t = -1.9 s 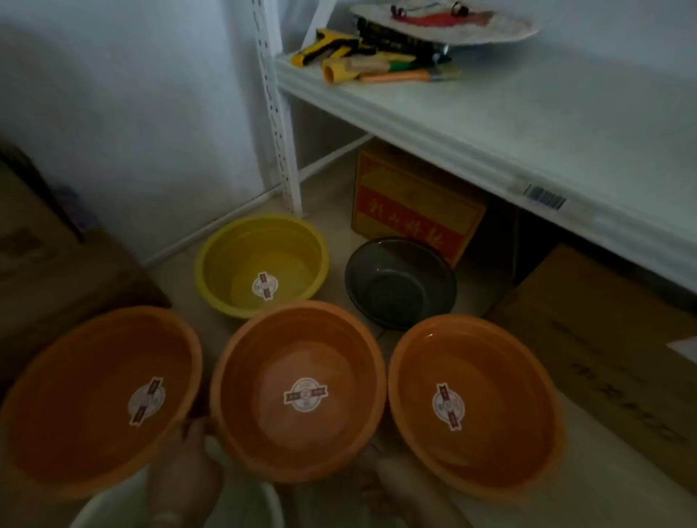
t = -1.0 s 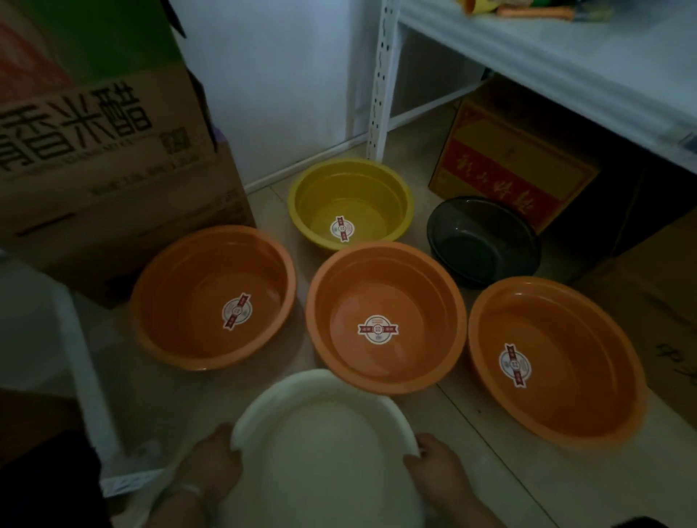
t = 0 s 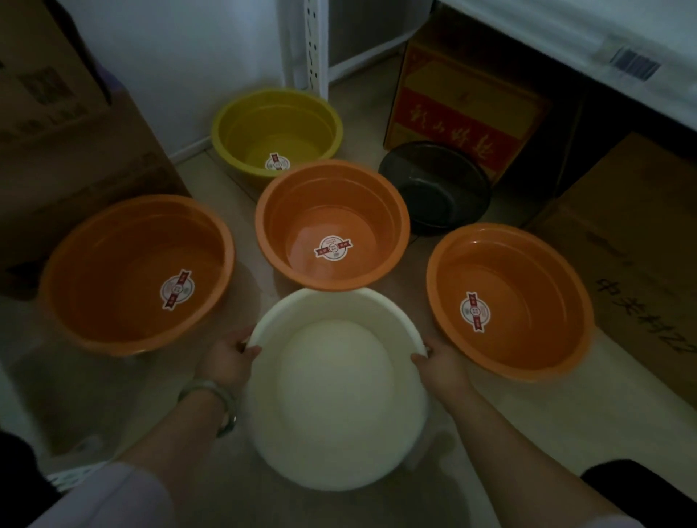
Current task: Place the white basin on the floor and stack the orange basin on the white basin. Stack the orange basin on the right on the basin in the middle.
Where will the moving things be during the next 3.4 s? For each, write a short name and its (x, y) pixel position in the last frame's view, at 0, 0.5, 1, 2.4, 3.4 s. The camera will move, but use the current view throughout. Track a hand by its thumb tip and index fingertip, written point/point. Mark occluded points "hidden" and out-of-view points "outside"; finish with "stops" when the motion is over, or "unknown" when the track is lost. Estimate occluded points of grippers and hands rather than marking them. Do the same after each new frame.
orange plastic basin: (332, 225) (332, 225) (344, 190) (340, 389) (352, 390)
left hand: (262, 347)/(264, 332) (286, 262)/(274, 261) (288, 240)/(279, 229) (264, 389)/(253, 362) (452, 287)/(435, 273)
right hand: (413, 354)/(413, 339) (393, 274)/(418, 259) (407, 238)/(402, 237) (422, 378)/(416, 374) (590, 334)/(595, 329)

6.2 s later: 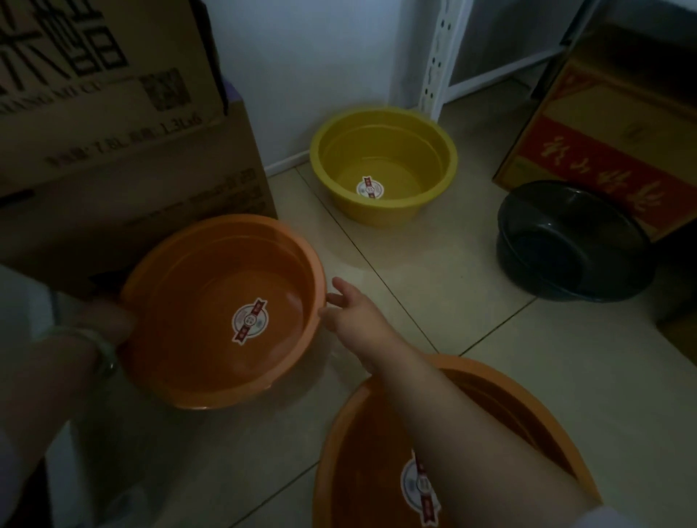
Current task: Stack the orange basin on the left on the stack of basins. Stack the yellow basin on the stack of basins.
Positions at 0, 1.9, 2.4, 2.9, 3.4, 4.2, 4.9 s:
orange plastic basin: (221, 310) (436, 449) (430, 342) (442, 333) (442, 333) (442, 333) hidden
yellow plastic basin: (383, 162) (383, 162) (383, 162) (383, 162) (383, 162) (440, 131) (441, 333)
left hand: (126, 311)/(124, 312) (364, 402)/(358, 350) (364, 299)/(366, 265) (361, 232)/(359, 229) (354, 180)/(356, 182) (354, 122)/(357, 116) (364, 292)/(339, 258)
right hand: (317, 304)/(329, 277) (577, 480)/(565, 418) (534, 329)/(532, 301) (525, 251)/(541, 223) (445, 194)/(448, 191) (552, 112)/(554, 106) (544, 312)/(549, 274)

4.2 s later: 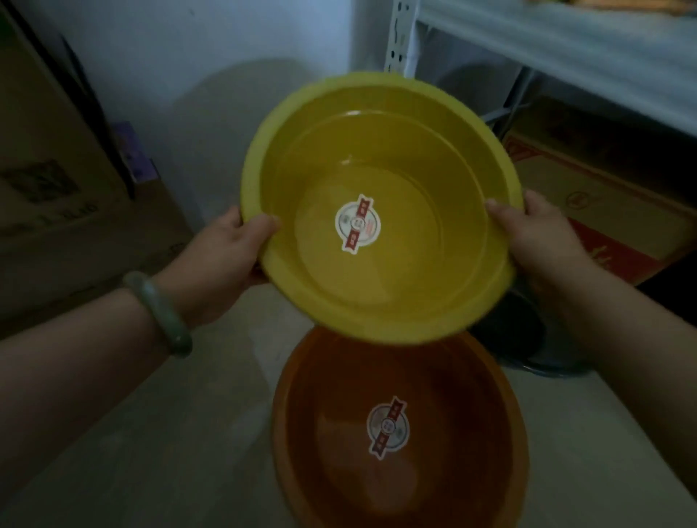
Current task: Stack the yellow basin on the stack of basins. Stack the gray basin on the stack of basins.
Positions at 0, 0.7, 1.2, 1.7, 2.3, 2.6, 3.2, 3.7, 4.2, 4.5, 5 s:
yellow plastic basin: (381, 208) (398, 432) (391, 438) (377, 455) (377, 455) (377, 455) (377, 455) (377, 455) (390, 439) stops
translucent gray basin: (528, 335) (528, 335) (528, 335) (528, 335) (536, 335) (556, 316) (457, 384) (408, 463) (395, 447) stops
left hand: (278, 210)/(286, 199) (300, 397)/(275, 349) (305, 397)/(292, 361) (329, 370)/(318, 324) (487, 301)/(456, 285) (484, 291)/(472, 281) (355, 375)/(348, 340) (328, 466)/(301, 369) (316, 457)/(275, 370) (306, 429)/(299, 409) (320, 436)/(313, 412)
right hand: (490, 197)/(494, 186) (503, 409)/(507, 361) (500, 426)/(503, 373) (571, 359)/(570, 365) (579, 390)/(576, 377) (619, 371)/(622, 356) (548, 410)/(559, 353) (484, 466)/(502, 388) (471, 463)/(477, 438) (472, 461)/(474, 438) (477, 459)/(473, 432)

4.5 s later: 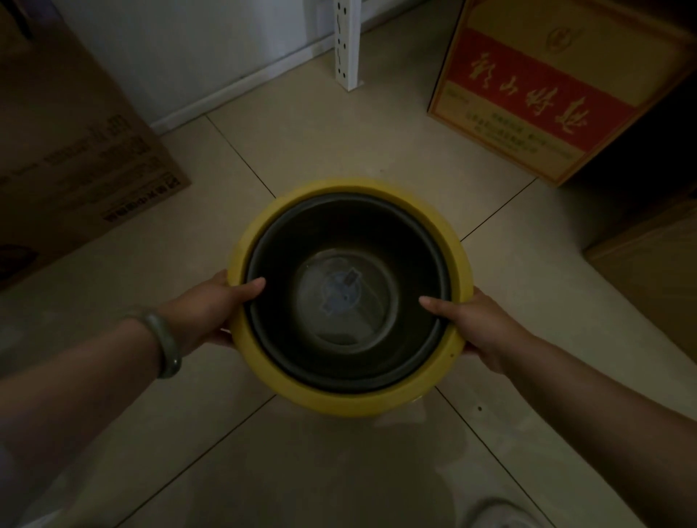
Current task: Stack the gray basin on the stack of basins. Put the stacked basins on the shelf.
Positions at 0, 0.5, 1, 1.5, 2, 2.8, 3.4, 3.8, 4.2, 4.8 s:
yellow plastic basin: (350, 296) (349, 297) (365, 263) (448, 151) hidden hidden hidden hidden hidden hidden
translucent gray basin: (346, 293) (348, 292) (368, 260) (578, 31) hidden hidden hidden hidden hidden hidden
left hand: (264, 280)/(263, 271) (271, 278)/(273, 269) (269, 237)/(276, 243) outside/(207, 59) unknown
right hand: (418, 300)/(427, 288) (423, 298)/(426, 283) (479, 236)/(462, 255) outside unknown

